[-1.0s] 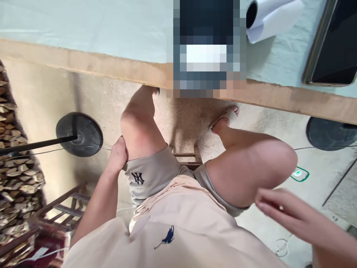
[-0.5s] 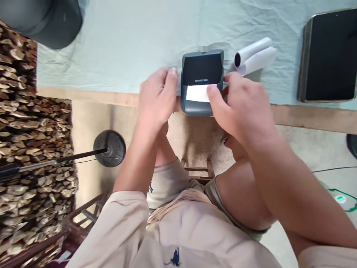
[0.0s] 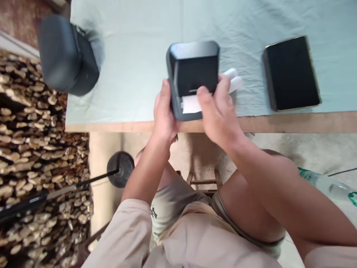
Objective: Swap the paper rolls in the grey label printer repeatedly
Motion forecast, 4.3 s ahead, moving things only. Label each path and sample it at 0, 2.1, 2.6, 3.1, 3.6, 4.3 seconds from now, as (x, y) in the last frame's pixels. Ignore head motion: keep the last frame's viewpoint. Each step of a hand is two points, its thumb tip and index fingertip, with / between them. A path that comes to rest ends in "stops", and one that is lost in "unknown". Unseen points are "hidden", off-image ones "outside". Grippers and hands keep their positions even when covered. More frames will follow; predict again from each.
grey label printer: (193, 80) (191, 85) (193, 84) (197, 82) (200, 87) (197, 76)
white paper roll with wide black core: (232, 80) (232, 80) (232, 80) (240, 50) (188, 82) (179, 94)
white paper roll with narrow core: (192, 104) (288, 25) (248, 62) hidden hidden (244, 60)
left hand: (165, 75)/(186, 78) (155, 81)/(182, 81) (155, 81)/(181, 78) (157, 82)/(177, 78) (162, 82)/(181, 80) (163, 86)/(177, 86)

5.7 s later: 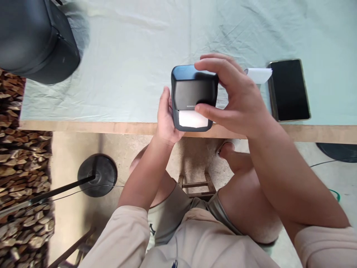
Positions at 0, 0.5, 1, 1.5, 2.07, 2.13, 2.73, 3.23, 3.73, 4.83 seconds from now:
grey label printer: (194, 98) (196, 97) (205, 88) (203, 88) (192, 81) (193, 81) (193, 81) (199, 85) (197, 89) (196, 102)
white paper roll with wide black core: (192, 119) (194, 117) (205, 101) (269, 48) (227, 92) (228, 95) stops
white paper roll with narrow core: (258, 75) (258, 75) (258, 75) (258, 75) (258, 75) (258, 75) (267, 66) (212, 84) (195, 98) (192, 123)
left hand: (162, 82)/(191, 83) (167, 79)/(197, 86) (186, 89)/(202, 91) (182, 88)/(199, 92) (171, 83)/(192, 87) (171, 83)/(192, 88) (171, 83)/(194, 87) (179, 84)/(198, 83) (182, 89)/(192, 88) (185, 96)/(194, 98)
right hand: (199, 104)/(193, 69) (199, 110)/(200, 65) (211, 91)/(207, 90) (264, 62)/(265, 33) (230, 101)/(231, 70) (237, 95)/(242, 60) (273, 60)/(264, 50) (219, 91)/(221, 70) (199, 103)/(203, 108) (198, 100)/(200, 76)

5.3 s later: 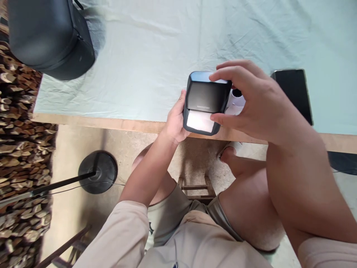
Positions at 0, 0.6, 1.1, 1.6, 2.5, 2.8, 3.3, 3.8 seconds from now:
grey label printer: (206, 102) (216, 91) (213, 90) (210, 86) (210, 88) (213, 85) (208, 85) (214, 99)
white paper roll with wide black core: (236, 99) (236, 99) (236, 99) (236, 99) (267, 67) (219, 87) (205, 100) (211, 118)
white paper roll with narrow core: (200, 121) (215, 100) (226, 94) hidden hidden (272, 73) stops
left hand: (184, 88)/(201, 94) (198, 91)/(211, 92) (196, 88)/(208, 92) (189, 86)/(207, 89) (191, 85)/(207, 89) (197, 87)/(209, 87) (203, 98)/(205, 92) (211, 111)/(207, 92)
right hand: (215, 114)/(210, 81) (222, 102)/(221, 92) (237, 100)/(238, 72) unknown

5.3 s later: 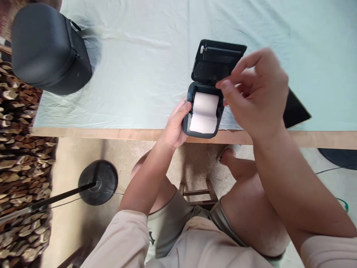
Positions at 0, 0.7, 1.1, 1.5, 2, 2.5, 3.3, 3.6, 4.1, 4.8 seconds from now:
grey label printer: (206, 98) (196, 94) (197, 93) (198, 95) (198, 95) (202, 99) (202, 96) (204, 107) (199, 110) (197, 108)
white paper roll with wide black core: (205, 109) (238, 89) (225, 101) (222, 108) stops
white paper roll with narrow core: (252, 80) (252, 80) (252, 80) (247, 84) (280, 50) (207, 94) (200, 109) (203, 124) (194, 129) (193, 126)
left hand: (190, 101)/(200, 100) (178, 97)/(195, 99) (180, 97)/(196, 100) (181, 97)/(195, 101) (182, 97)/(195, 98) (188, 100)/(194, 97) (197, 112)/(195, 99) (199, 119)/(197, 99) (188, 102)/(198, 101) (177, 99)/(191, 103)
right hand: (224, 85)/(231, 80) (235, 91)/(236, 84) (221, 110)/(225, 91) (239, 91)/(248, 70) (270, 69)/(295, 33) (214, 100)/(209, 90) (219, 90)/(221, 90) (228, 77)/(227, 57) (196, 112)/(193, 92) (203, 119)/(195, 87)

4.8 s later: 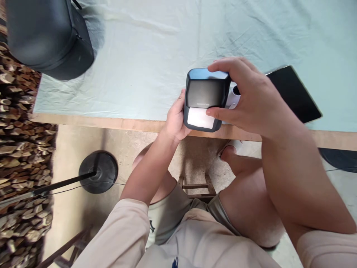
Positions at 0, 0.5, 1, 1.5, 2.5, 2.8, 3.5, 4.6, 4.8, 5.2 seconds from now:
grey label printer: (206, 99) (212, 88) (215, 87) (208, 86) (211, 86) (212, 90) hidden (206, 98) (211, 93) (217, 91)
white paper roll with wide black core: (234, 96) (234, 96) (234, 96) (234, 96) (268, 66) (219, 90) hidden (200, 117) (210, 99) (216, 104)
white paper roll with narrow core: (200, 118) (211, 98) (217, 102) (274, 71) (269, 73) stops
left hand: (185, 89)/(199, 94) (199, 91)/(209, 91) (201, 94)/(206, 88) (192, 89)/(202, 94) (196, 89)/(203, 88) (203, 92)/(206, 87) unknown
right hand: (212, 110)/(207, 74) (241, 61)/(242, 58) (226, 101)/(225, 76) (251, 80)/(261, 68) (261, 78)/(272, 51) (221, 97)/(206, 82) (246, 76)/(256, 43) (208, 107)/(220, 61) (236, 69)/(249, 54) (218, 103)/(216, 89)

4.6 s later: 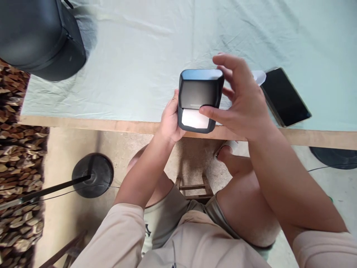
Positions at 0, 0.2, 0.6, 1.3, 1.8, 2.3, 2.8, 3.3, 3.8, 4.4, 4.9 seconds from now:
grey label printer: (200, 100) (205, 95) (211, 93) (197, 85) (196, 83) (197, 83) (203, 87) (199, 86) (206, 99) (200, 104) (200, 103)
white paper roll with wide black core: (195, 119) (204, 101) (210, 105) (234, 90) (225, 100) stops
white paper roll with narrow core: (259, 77) (259, 77) (259, 77) (259, 77) (260, 72) (261, 68) (208, 84) (194, 103) (204, 117) (196, 123) (196, 122)
left hand: (177, 86)/(196, 94) (181, 84)/(202, 91) (198, 96)/(206, 92) (175, 85)/(194, 88) (177, 86)/(196, 88) (178, 85)/(196, 88) (187, 87)/(200, 89) (193, 96)/(196, 94) (202, 111)/(198, 92) (189, 96)/(200, 98) (190, 96)/(199, 98)
right hand: (202, 108)/(213, 64) (227, 72)/(240, 58) (212, 105)/(210, 91) (225, 99)/(232, 91) (233, 98)/(241, 79) (254, 80)/(284, 50) (219, 95)/(211, 79) (198, 115)/(202, 115) (233, 67)/(229, 52) (201, 105)/(201, 83) (201, 109)/(203, 84)

